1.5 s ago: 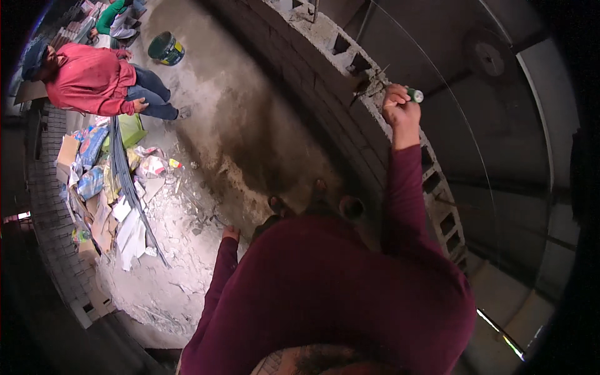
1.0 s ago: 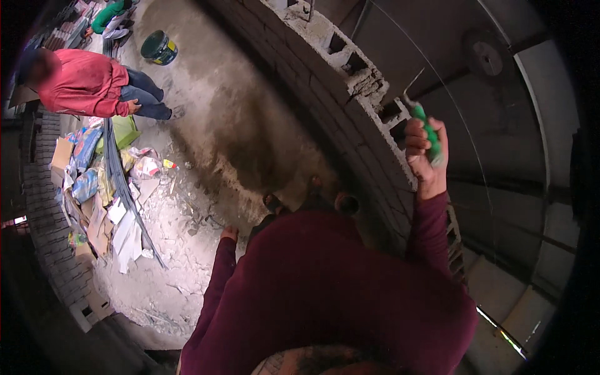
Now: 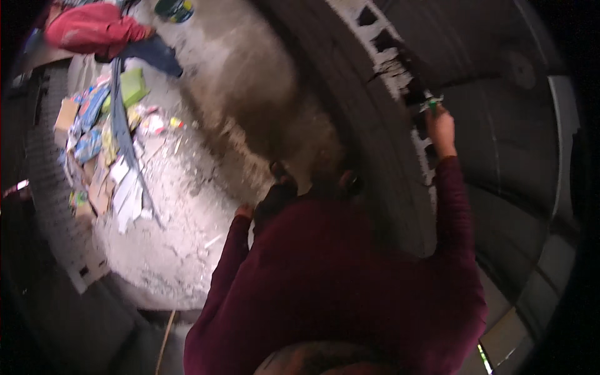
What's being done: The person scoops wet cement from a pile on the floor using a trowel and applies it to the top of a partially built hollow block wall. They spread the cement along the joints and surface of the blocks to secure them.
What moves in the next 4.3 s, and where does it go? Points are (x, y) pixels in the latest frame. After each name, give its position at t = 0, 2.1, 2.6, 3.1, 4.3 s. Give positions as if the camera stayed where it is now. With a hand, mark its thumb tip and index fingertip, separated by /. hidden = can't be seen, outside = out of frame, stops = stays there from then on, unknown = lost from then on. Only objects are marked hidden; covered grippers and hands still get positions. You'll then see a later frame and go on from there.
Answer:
green-handled trowel: (427, 94) (267, 154) (284, 133) (294, 130) (283, 132)
left hand: (253, 209)/(250, 207) (269, 210)/(258, 204) stops
right hand: (428, 112)/(434, 106) (270, 150)/(269, 152) (281, 145)/(285, 147) (292, 137)/(299, 137) (284, 137)/(286, 140)

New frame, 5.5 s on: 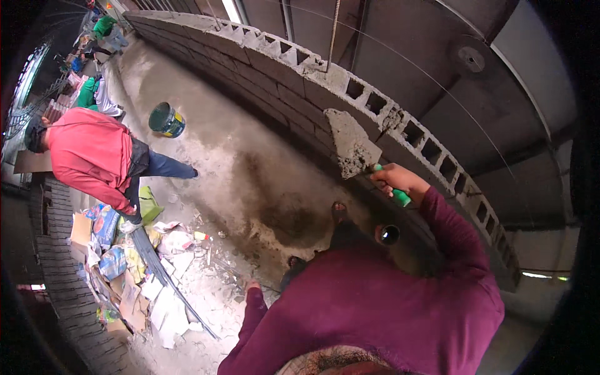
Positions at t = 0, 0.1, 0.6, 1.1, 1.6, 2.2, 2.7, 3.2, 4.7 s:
green-handled trowel: (364, 157) (374, 148) (405, 144) (436, 165) (445, 181) (461, 181) (471, 193) (424, 173) (453, 217)
left hand: (260, 280)/(258, 280) (270, 285)/(268, 283) (276, 247)/(274, 249) (281, 232)/(280, 236) (281, 207)/(281, 206) (283, 212)/(280, 215) (282, 207)/(282, 206) (272, 209)/(271, 210) (296, 214)/(292, 215)
right hand: (373, 177)/(382, 182) (385, 169)/(394, 174) (418, 162)/(424, 166) (441, 184)/(446, 190) (449, 202)/(452, 209) (469, 207)/(472, 210) (470, 215)/(476, 211) (426, 177)/(423, 182) (463, 226)/(461, 230)

